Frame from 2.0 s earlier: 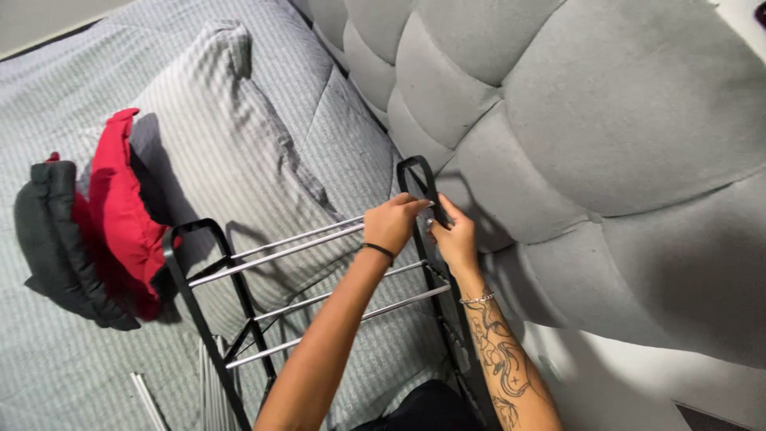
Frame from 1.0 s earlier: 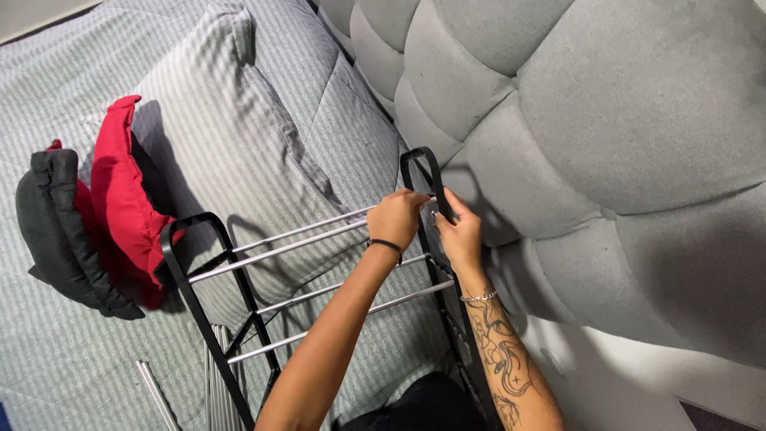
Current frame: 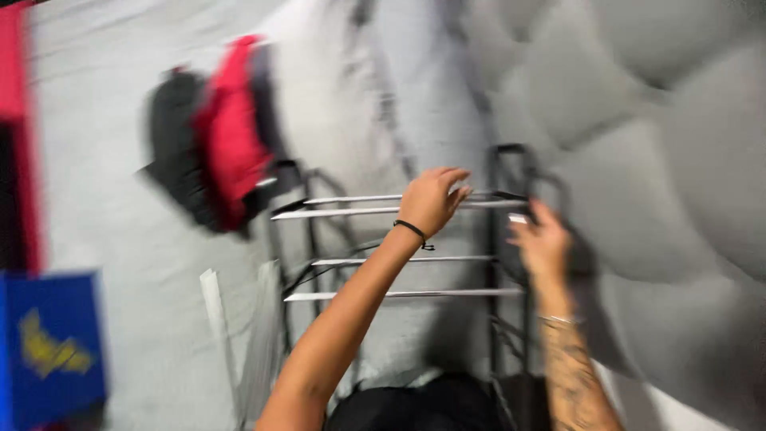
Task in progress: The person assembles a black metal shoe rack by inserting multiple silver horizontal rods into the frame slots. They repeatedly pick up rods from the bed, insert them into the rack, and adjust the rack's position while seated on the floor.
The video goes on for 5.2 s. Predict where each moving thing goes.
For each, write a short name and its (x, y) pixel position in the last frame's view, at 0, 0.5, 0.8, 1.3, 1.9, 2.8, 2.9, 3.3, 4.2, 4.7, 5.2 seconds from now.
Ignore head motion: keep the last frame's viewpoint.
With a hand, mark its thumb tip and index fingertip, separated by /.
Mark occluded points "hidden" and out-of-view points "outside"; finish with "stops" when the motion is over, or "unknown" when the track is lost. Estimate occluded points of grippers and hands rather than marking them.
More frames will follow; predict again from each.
black metal shoe rack: (405, 281) (423, 283) (416, 288) (396, 280) (425, 300) (403, 302) (407, 301) (429, 295) (398, 285) (402, 252) (402, 252)
left hand: (463, 188)/(462, 175) (270, 195)/(284, 179) (277, 210)/(286, 203) (262, 236)/(284, 222) (309, 271)/(307, 257) (280, 208)/(306, 216) (283, 192)/(311, 201) (316, 210)/(315, 212) (265, 199)/(304, 208) (264, 231)/(278, 228) (279, 317)/(265, 314)
right hand: (515, 222)/(532, 199) (550, 192)/(537, 179) (534, 199)/(521, 190) (531, 249)/(515, 234) (547, 258)/(516, 246) (535, 202)/(507, 204) (539, 195)/(503, 202) (536, 188)/(504, 195) (539, 184)/(500, 200) (475, 192)/(496, 170) (342, 278)/(350, 247)

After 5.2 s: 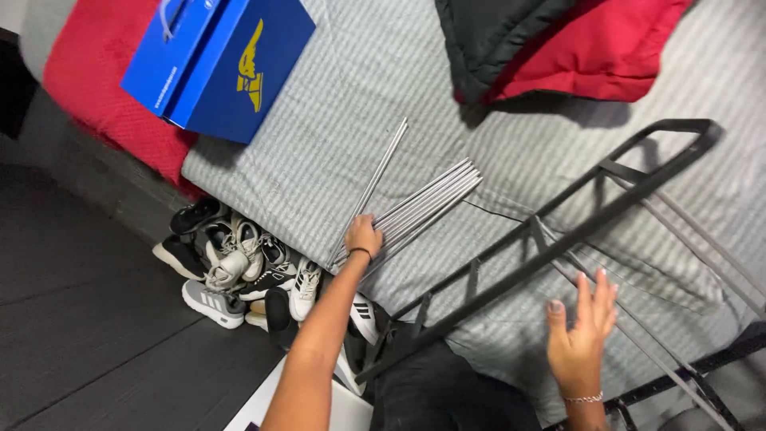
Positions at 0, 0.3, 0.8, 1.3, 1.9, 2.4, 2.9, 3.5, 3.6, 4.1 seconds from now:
bundle of silver rods: (413, 213) (413, 213) (413, 213) (415, 209) (406, 188) outside outside outside outside outside
left hand: (383, 229)/(371, 214) (375, 218)/(360, 200) (369, 215)/(367, 204) (399, 235)/(391, 202) (407, 220)/(395, 194) outside outside outside outside outside
right hand: (553, 300)/(580, 274) (548, 294)/(571, 272) (548, 291)/(578, 269) (542, 284)/(570, 263) (550, 276)/(592, 244) (671, 386)/(673, 331) (719, 422)/(725, 397) (621, 381)/(621, 358) (600, 381)/(602, 362) (573, 384)/(580, 372)

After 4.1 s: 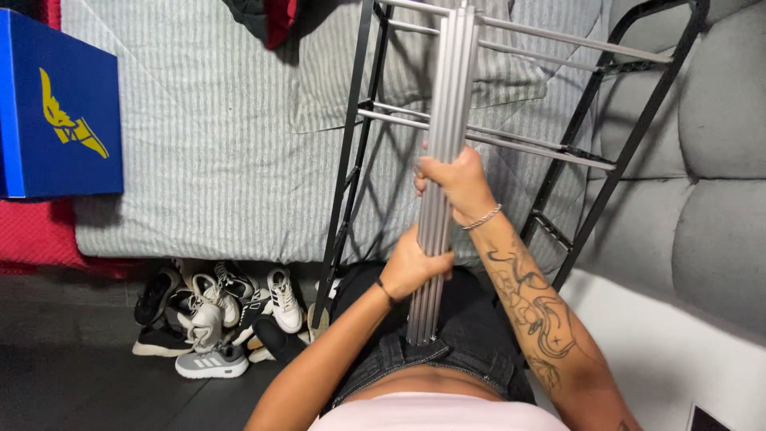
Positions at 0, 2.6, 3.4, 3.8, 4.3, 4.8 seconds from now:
bundle of silver rods: (440, 174) (349, 154) (297, 131) (300, 122) (290, 136) (290, 136)
single silver rod: hidden (427, 41) (465, 83) (450, 99) (533, 157) (514, 220)
left hand: (449, 257)/(440, 240) (313, 273)/(316, 264) (305, 173)/(290, 160) (311, 167)/(289, 148) (372, 135)/(379, 129) (372, 173)/(377, 181)
right hand: (419, 161)/(424, 152) outside (588, 63)/(584, 59) (579, 91)/(583, 92) (690, 179)/(687, 179) (641, 250)/(638, 249)

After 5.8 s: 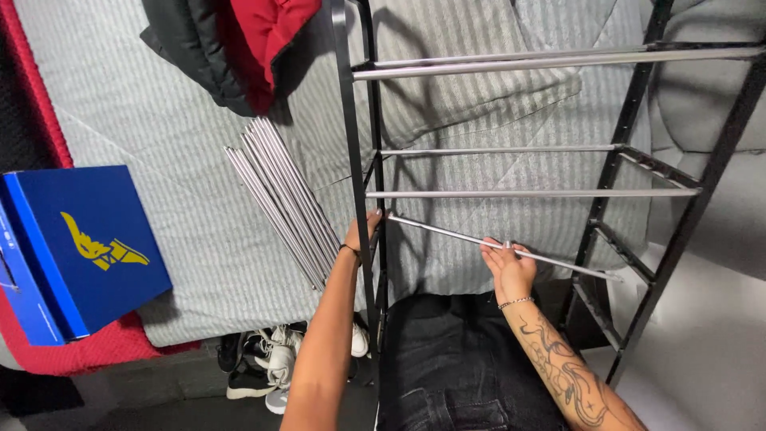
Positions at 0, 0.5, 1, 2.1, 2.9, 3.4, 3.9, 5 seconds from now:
black metal shoe rack: (515, 186) (525, 188) (483, 200) (478, 198) (488, 184) (488, 186) (482, 185) (474, 189)
single silver rod: (503, 247) (503, 242) (467, 237) (503, 234) (493, 219) (494, 221) (490, 219) (484, 218)
left hand: (380, 212)/(386, 218) (383, 215)/(391, 223) (350, 224)/(352, 220) (597, 244)/(606, 233) (578, 228)/(588, 222) (578, 226)/(586, 218) (576, 219)/(578, 217) (568, 223)/(578, 216)
right hand: (506, 244)/(508, 244) (502, 238)/(505, 237) (476, 234)/(474, 234) (617, 222)/(595, 222) (635, 209)/(612, 214) (636, 204)/(609, 216) (631, 200)/(606, 211) (624, 202)/(598, 214)

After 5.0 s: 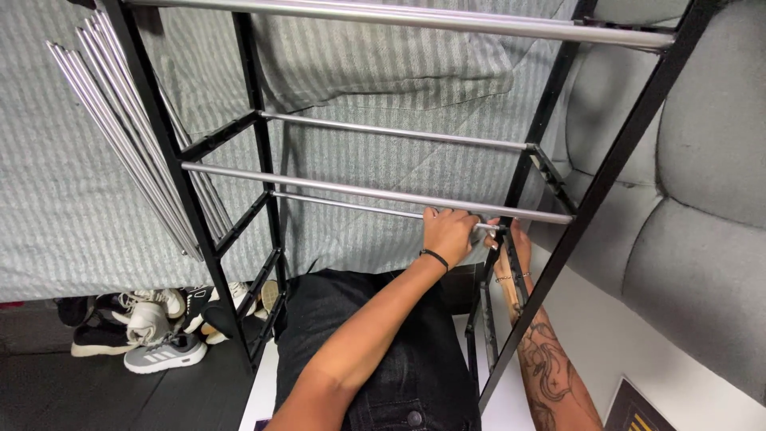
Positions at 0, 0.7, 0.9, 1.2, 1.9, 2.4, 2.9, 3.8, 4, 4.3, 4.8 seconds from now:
black metal shoe rack: (383, 177) (383, 176) (383, 175) (378, 174) (372, 178) (368, 181) (366, 180) (363, 184) (361, 183) (361, 183) (355, 191)
single silver rod: (387, 211) (386, 211) (386, 210) (382, 209) (377, 210) (376, 211) (374, 209) (372, 209) (371, 210) (371, 209) (366, 215)
left hand: (466, 230)/(476, 224) (465, 226)/(475, 222) (464, 229)/(474, 222) (464, 233)/(473, 221) (478, 221)/(475, 221) (475, 219)/(470, 222) (476, 220)/(471, 221) (472, 218)/(471, 215) (472, 217)/(471, 216) (468, 217)/(467, 218) (470, 220)/(458, 221)
right hand: (520, 217)/(496, 225) (516, 211)/(490, 220) (518, 212)/(492, 220) (514, 215)/(487, 220) (500, 214)/(483, 213) (497, 216)/(481, 215) (496, 216)/(480, 214) (494, 213)/(478, 213) (494, 211)/(479, 212) (491, 211)/(477, 214) (491, 218)/(477, 221)

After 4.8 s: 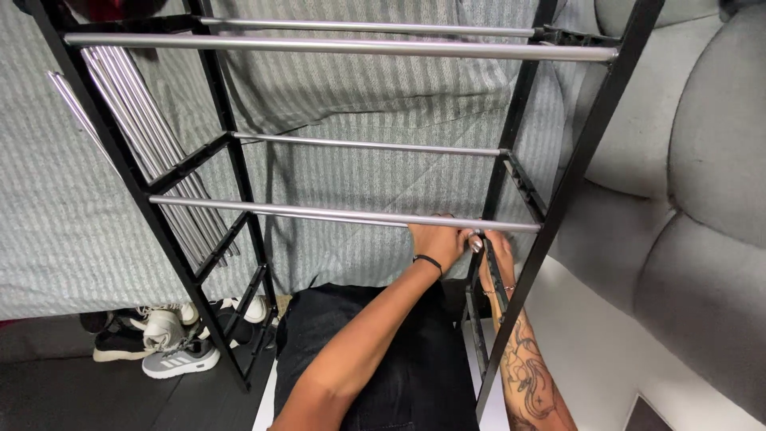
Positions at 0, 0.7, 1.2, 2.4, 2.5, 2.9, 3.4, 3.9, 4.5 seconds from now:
black metal shoe rack: (354, 199) (355, 204) (355, 201) (406, 165) (409, 169) (344, 205) (372, 192) (366, 166) (222, 163)
single silver rod: (365, 223) (364, 224) (362, 224) (367, 223) (367, 223) (352, 240) (366, 229) (361, 221) (254, 238)
left hand: (469, 230)/(457, 231) (468, 232)/(452, 234) (467, 231)/(452, 233) (155, 239)/(176, 233) (125, 225)/(144, 217) (234, 206)/(254, 211) (239, 188)/(259, 196) (227, 181)/(254, 183) (106, 250)/(137, 245)
right hand: (491, 228)/(476, 230) (491, 227)/(475, 225) (487, 227)/(475, 233) (497, 212)/(478, 215) (496, 214)/(478, 216) (472, 249)/(461, 246) (483, 235)/(469, 236) (480, 214)/(461, 215) (357, 190)/(348, 182)

